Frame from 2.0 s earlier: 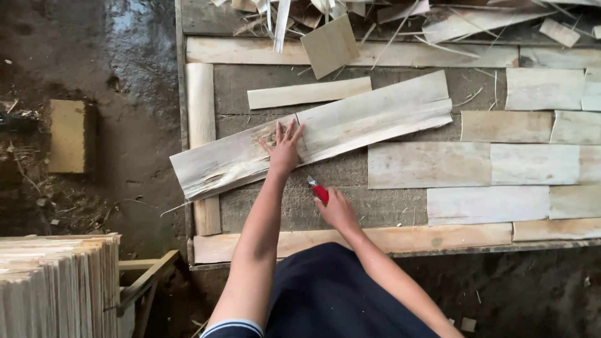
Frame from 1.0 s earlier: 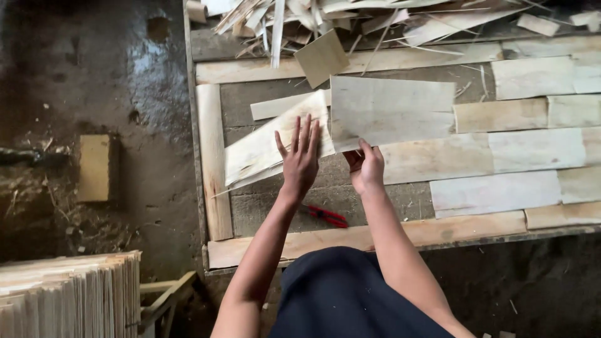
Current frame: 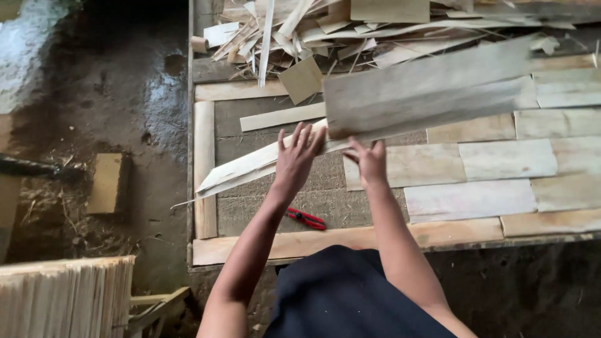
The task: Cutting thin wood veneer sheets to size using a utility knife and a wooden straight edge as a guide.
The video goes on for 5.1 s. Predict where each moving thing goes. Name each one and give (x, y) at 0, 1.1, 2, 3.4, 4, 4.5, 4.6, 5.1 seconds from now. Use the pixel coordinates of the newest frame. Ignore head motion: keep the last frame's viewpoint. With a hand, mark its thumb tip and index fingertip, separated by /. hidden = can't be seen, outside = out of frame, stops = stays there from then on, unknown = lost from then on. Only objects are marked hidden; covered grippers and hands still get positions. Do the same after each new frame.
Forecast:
red utility knife: (305, 219) (318, 184) (304, 168) (303, 168) (308, 174) (305, 168) stops
long pale veneer sheet: (399, 99) (320, 124) stops
cracked veneer piece with a knot: (258, 164) (239, 183) stops
left hand: (304, 157)/(323, 129) (280, 165)/(276, 151) (276, 162)/(271, 146) (284, 162)/(290, 144) stops
right hand: (349, 138)/(367, 133) (314, 194)/(322, 197) (304, 179)/(311, 176) (299, 179)/(308, 173) (303, 183)/(313, 178) (299, 176)/(307, 175) stops

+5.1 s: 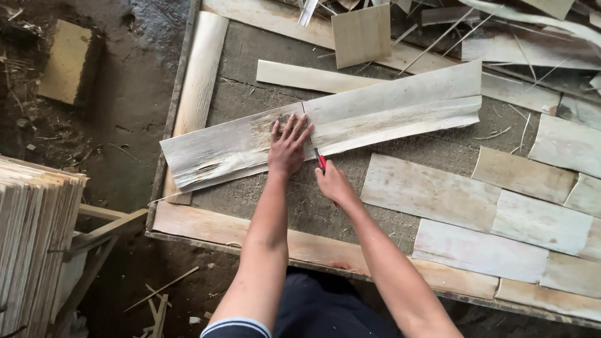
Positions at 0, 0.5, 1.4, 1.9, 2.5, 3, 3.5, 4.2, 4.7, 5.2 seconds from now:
red utility knife: (321, 161) (320, 164) (320, 167) (326, 191) (334, 213) stops
long pale veneer sheet: (362, 115) (362, 115) (362, 115) (362, 115) (366, 115) (416, 114) (580, 127) (571, 127) (598, 120) (563, 113)
cracked veneer piece with a knot: (234, 148) (234, 148) (234, 148) (234, 148) (236, 150) (290, 134) (279, 150) (257, 204) (321, 211) (317, 224)
left hand: (300, 142)/(313, 126) (300, 144)/(312, 126) (300, 142)/(312, 126) (299, 142)/(310, 122) (309, 169)/(307, 140) (334, 149)/(345, 123) (356, 173)/(403, 152) (348, 216)/(346, 207) (391, 187)/(396, 185) (382, 181)/(382, 191)
right hand: (313, 173)/(320, 175) (312, 178)/(320, 176) (313, 185)/(326, 175) (320, 203)/(330, 194) (338, 146)/(340, 153) (379, 147)/(377, 157) (448, 179)/(445, 180) (433, 179)/(433, 169) (427, 170)/(454, 153) (419, 164)/(438, 155)

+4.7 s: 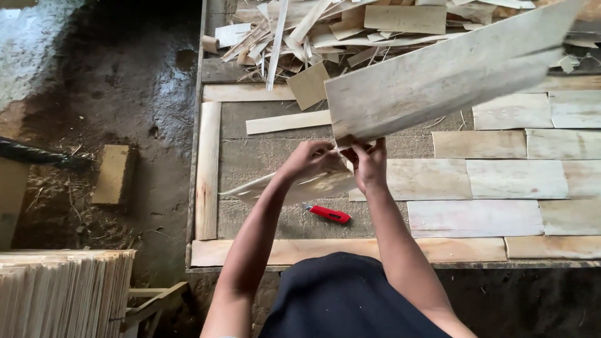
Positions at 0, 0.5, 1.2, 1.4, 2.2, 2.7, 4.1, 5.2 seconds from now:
red utility knife: (328, 213) (328, 213) (328, 213) (328, 213) (310, 152) (306, 155) (303, 153) (327, 159)
long pale veneer sheet: (437, 77) (419, 75) (369, 106) (358, 102) stops
cracked veneer piece with a knot: (296, 188) (298, 201) (255, 185) (255, 186) (253, 184) (253, 184) (253, 184) (264, 177)
left hand: (334, 157)/(339, 156) (332, 158)/(334, 164) (307, 157)/(307, 159) (302, 159)/(299, 157) (291, 172)/(298, 154) (291, 172)/(297, 155) (294, 173)/(297, 154) (300, 154)/(301, 139)
right hand: (352, 139)/(369, 125) (349, 139)/(360, 130) (329, 152)/(337, 148) (328, 183)/(327, 180) (307, 158)/(312, 166) (304, 166)/(308, 170) (298, 166)/(305, 169) (311, 167)/(315, 169)

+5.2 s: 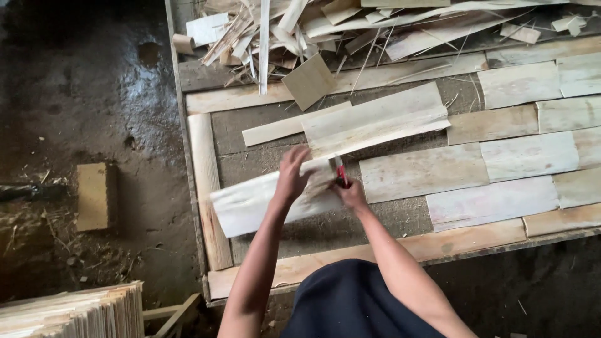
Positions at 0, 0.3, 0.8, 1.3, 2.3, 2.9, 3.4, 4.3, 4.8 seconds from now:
red utility knife: (341, 174) (361, 120) (432, 108) (398, 192) (409, 212) (412, 203) (419, 212) (418, 195) (396, 190)
long pale veneer sheet: (376, 120) (376, 120) (376, 120) (399, 124) (446, 173) (455, 175) (504, 194) (454, 212) (460, 308)
cracked veneer piece with a knot: (272, 197) (291, 146) (333, 8) stops
left hand: (311, 171)/(310, 155) (301, 178)/(309, 174) (315, 156)/(306, 163) (327, 175)/(321, 167) (357, 222)/(352, 214) (347, 225)/(343, 219) (343, 237)/(343, 237) (366, 269)/(356, 249) (346, 235)/(350, 238)
right hand: (326, 184)/(330, 186) (349, 129)/(350, 133) (438, 92)/(430, 97) (385, 181)/(383, 184) (387, 202)/(389, 201) (388, 202)/(391, 198) (392, 221)/(394, 209) (396, 189)/(398, 192) (388, 194)/(380, 197)

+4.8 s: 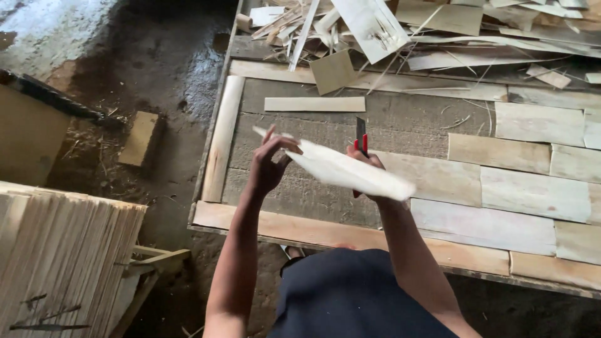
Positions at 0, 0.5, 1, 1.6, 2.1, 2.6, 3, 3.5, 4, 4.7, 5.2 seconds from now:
red utility knife: (361, 146) (332, 157) (304, 131) (326, 104) (345, 112) (361, 130) (313, 153) (310, 152) (291, 92) (286, 94) (286, 96)
long pale veneer sheet: (338, 167) (282, 148) (282, 160) (275, 159) (276, 153) (289, 148) stops
narrow wooden straight edge: (315, 104) (315, 104) (315, 104) (315, 103) (332, 112) (381, 128) stops
left hand: (300, 156)/(300, 153) (270, 134)/(255, 130) (268, 147)/(246, 141) (271, 150)/(244, 139) (271, 140)/(243, 131) (289, 137)/(261, 123) (286, 141)/(261, 128) (285, 120)/(287, 100) (286, 119)/(285, 101) (286, 120)/(284, 103) (282, 114)/(282, 100)
right hand: (355, 152)/(350, 157) (311, 160)/(316, 156) (297, 142)/(298, 142) (327, 114)/(325, 101) (340, 127)/(343, 108) (352, 137)/(355, 139) (305, 163)/(312, 159) (304, 162)/(311, 157) (287, 97)/(294, 101) (282, 100)/(291, 103) (281, 100)/(292, 103)

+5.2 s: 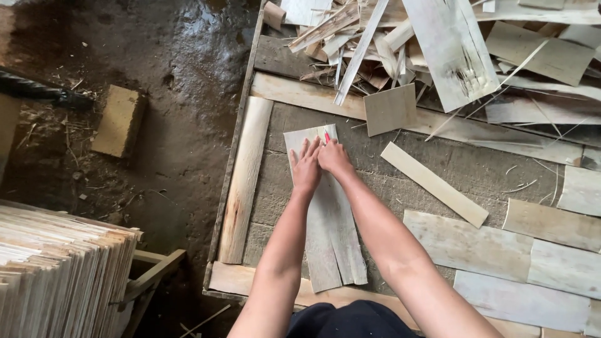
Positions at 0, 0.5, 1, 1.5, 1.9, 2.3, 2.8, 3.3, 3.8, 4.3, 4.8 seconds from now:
red utility knife: (327, 139) (330, 155) (333, 163) (335, 181) (335, 179) (340, 195) (340, 203) (342, 209) (346, 240) (353, 260) (357, 268)
left hand: (321, 162)/(322, 143) (320, 169)/(323, 144) (320, 170)/(323, 145) (321, 172)/(321, 146) (324, 189)/(328, 166) (328, 190)/(327, 166) (331, 209)/(333, 186) (332, 215)/(334, 192) (334, 216)/(333, 193) (330, 216)/(317, 196) (313, 227)/(306, 218)
right hand: (322, 147)/(333, 146) (327, 163)/(338, 161) (329, 171)/(339, 171) (331, 190)/(339, 190) (331, 188)/(339, 187) (333, 208)/(342, 206) (334, 215)/(344, 212) (338, 219)/(348, 216) (344, 250)/(351, 248) (346, 271)/(352, 270) (351, 276)/(355, 273)

